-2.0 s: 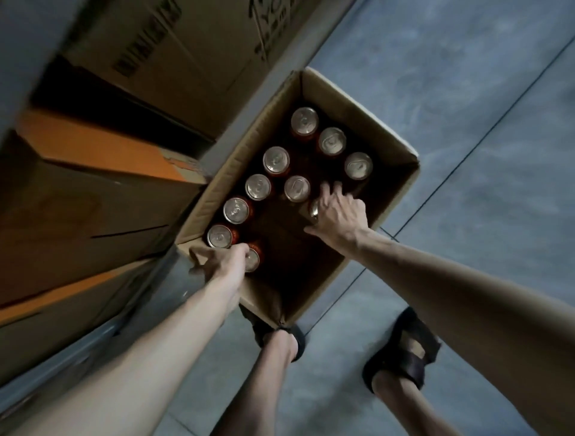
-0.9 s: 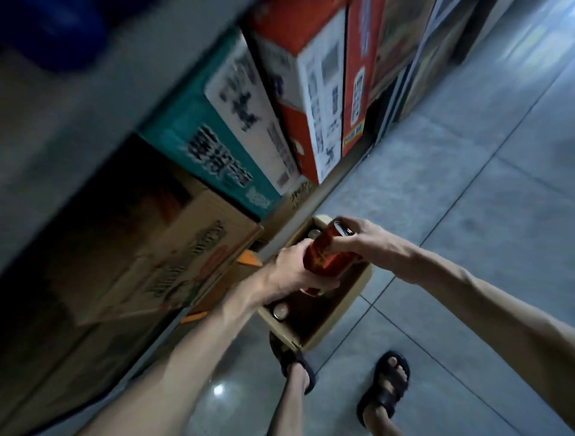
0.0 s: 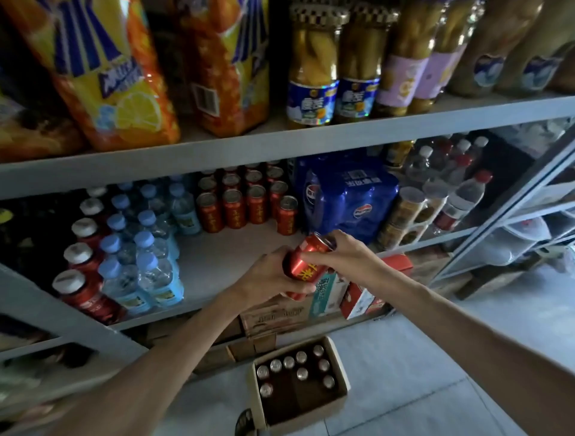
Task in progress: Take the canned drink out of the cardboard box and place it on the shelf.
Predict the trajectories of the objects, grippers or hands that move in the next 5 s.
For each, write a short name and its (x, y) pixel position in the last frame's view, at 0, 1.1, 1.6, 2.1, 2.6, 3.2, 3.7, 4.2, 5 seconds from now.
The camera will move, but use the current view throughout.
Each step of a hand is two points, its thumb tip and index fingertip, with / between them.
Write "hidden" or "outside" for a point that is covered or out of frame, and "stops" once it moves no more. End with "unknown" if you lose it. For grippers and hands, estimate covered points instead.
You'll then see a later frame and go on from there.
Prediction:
red drink can with yellow lettering: (306, 264) (262, 220) stops
red drink can with yellow lettering: (303, 374) (303, 374) (303, 374) (303, 374) (303, 374) (303, 374) (300, 374) (299, 381) (351, 331)
left hand: (312, 292)/(304, 259) (239, 293)/(222, 254) (238, 294)/(225, 254) (239, 291)/(225, 254) (276, 312)/(281, 298) (277, 388)/(271, 373) (270, 386)/(255, 375) (284, 386)/(280, 364) (349, 354)/(340, 325)
right hand: (296, 255)/(309, 246) (256, 226)/(261, 199) (256, 225)/(261, 196) (268, 238)/(271, 210) (318, 332)/(315, 326) (317, 391)/(320, 388) (296, 380)/(306, 368) (303, 377)/(307, 380) (359, 319)/(359, 314)

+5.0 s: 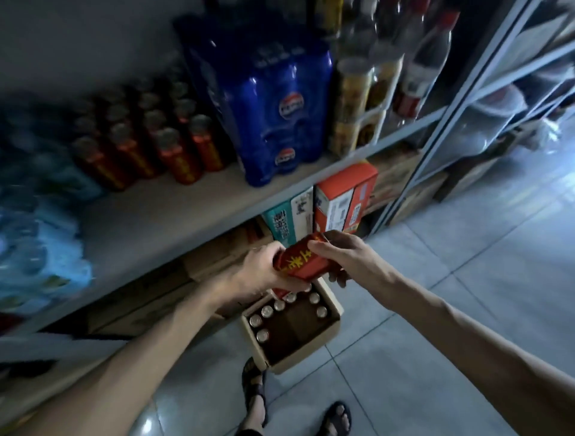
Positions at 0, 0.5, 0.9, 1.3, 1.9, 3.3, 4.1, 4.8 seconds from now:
red drink can with yellow lettering: (301, 263) (195, 226) (163, 215) (158, 206) (150, 174) stops
left hand: (304, 291)/(291, 259) (184, 258)/(192, 227) (157, 240)/(151, 215) (155, 236)/(143, 212) (142, 255)/(120, 236) (144, 251)/(134, 223) (268, 331)/(258, 329) unknown
right hand: (307, 246)/(308, 240) (161, 200)/(191, 196) (118, 193)/(134, 181) (122, 208)/(134, 184) (125, 178)/(127, 138) (204, 220)/(198, 219) (310, 330)/(309, 323) (278, 308)/(274, 302)

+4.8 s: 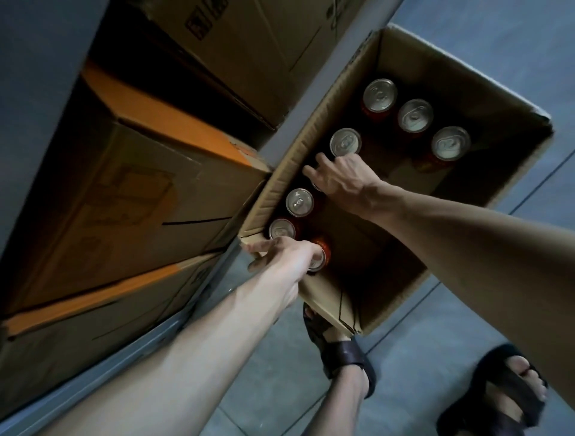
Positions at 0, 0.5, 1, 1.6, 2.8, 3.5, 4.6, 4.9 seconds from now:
red drink can with yellow lettering: (321, 179) (391, 232) hidden hidden hidden hidden hidden hidden
right hand: (325, 182)/(310, 173) (383, 250)/(385, 183) unknown

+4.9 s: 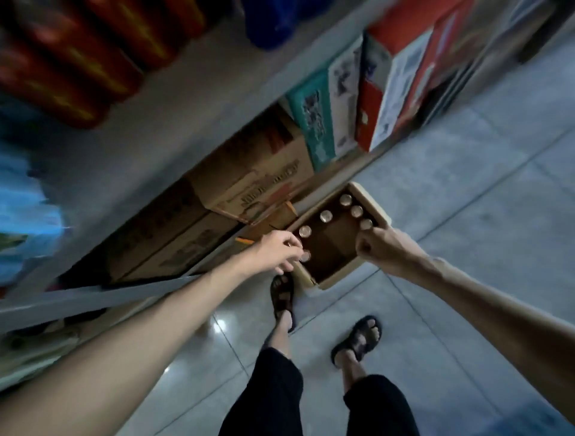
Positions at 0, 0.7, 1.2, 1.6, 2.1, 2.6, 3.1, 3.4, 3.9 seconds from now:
red drink can with yellow lettering: (305, 256) (304, 257) (314, 253) (329, 231) (286, 183) outside outside (28, 105) (24, 109)
left hand: (301, 254)/(301, 252) (298, 258)/(295, 255) (298, 256)/(293, 249) (329, 247)/(327, 222) (306, 237)/(283, 177) (30, 204)/(44, 131) (42, 158)/(40, 128) (98, 155)/(55, 129) (129, 203)/(65, 154)
right hand: (363, 248)/(363, 252) (310, 262)/(302, 250) (309, 255)/(321, 246) (336, 218)/(334, 231) (277, 149)/(290, 151) outside outside (8, 131)/(29, 66) (21, 145)/(28, 76)

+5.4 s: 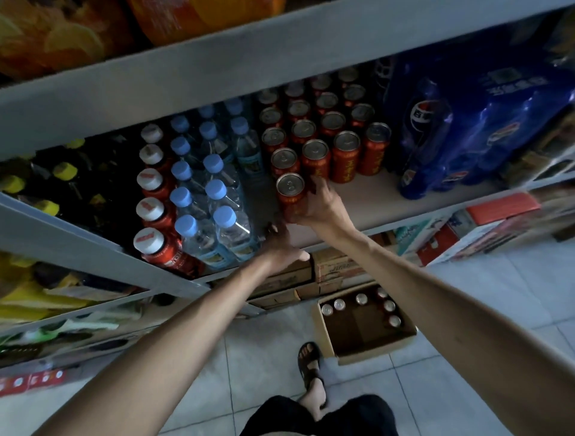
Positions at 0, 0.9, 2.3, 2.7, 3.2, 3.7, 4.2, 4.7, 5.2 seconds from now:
red drink can with yellow lettering: (340, 305) (340, 305) (382, 322) (434, 314) (423, 249) (352, 216) (333, 189) (325, 187) (325, 187)
left hand: (310, 254)/(277, 211) (346, 322)/(346, 317) (373, 342)/(379, 317) (424, 345)/(426, 320) (436, 305)/(412, 251) (363, 255)/(343, 226) (309, 252)/(279, 218) stops
right hand: (288, 219)/(309, 181) (375, 343)/(372, 328) (388, 329)/(386, 309) (447, 318)/(434, 279) (423, 252)/(425, 217) (343, 227)/(347, 208) (325, 206)/(333, 171) (318, 205)/(328, 169) (315, 210)/(327, 172)

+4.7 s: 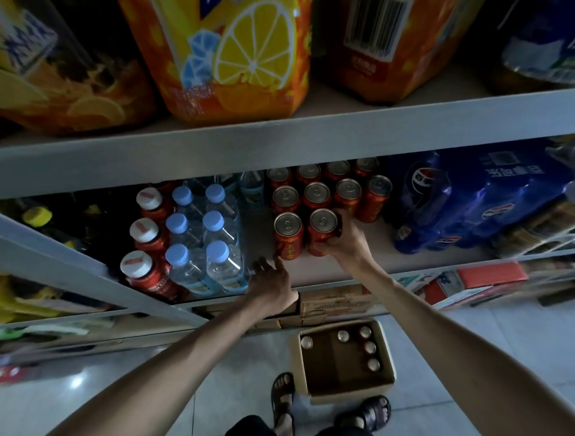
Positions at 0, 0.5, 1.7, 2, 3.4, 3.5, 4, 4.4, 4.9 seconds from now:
red drink can with yellow lettering: (343, 336) (343, 336) (343, 336) (343, 336) (340, 338) (340, 338) (368, 359) (424, 361) (409, 305)
left hand: (294, 290)/(274, 253) (294, 289)/(273, 256) (290, 293)/(274, 264) (330, 345)/(338, 330) (306, 348)/(319, 326) (305, 347)/(319, 326) (364, 379)/(367, 358) (418, 391)/(431, 382) (405, 365)/(421, 326)
right hand: (313, 248)/(327, 214) (309, 252)/(326, 216) (313, 257)/(333, 223) (383, 324)/(388, 311) unknown

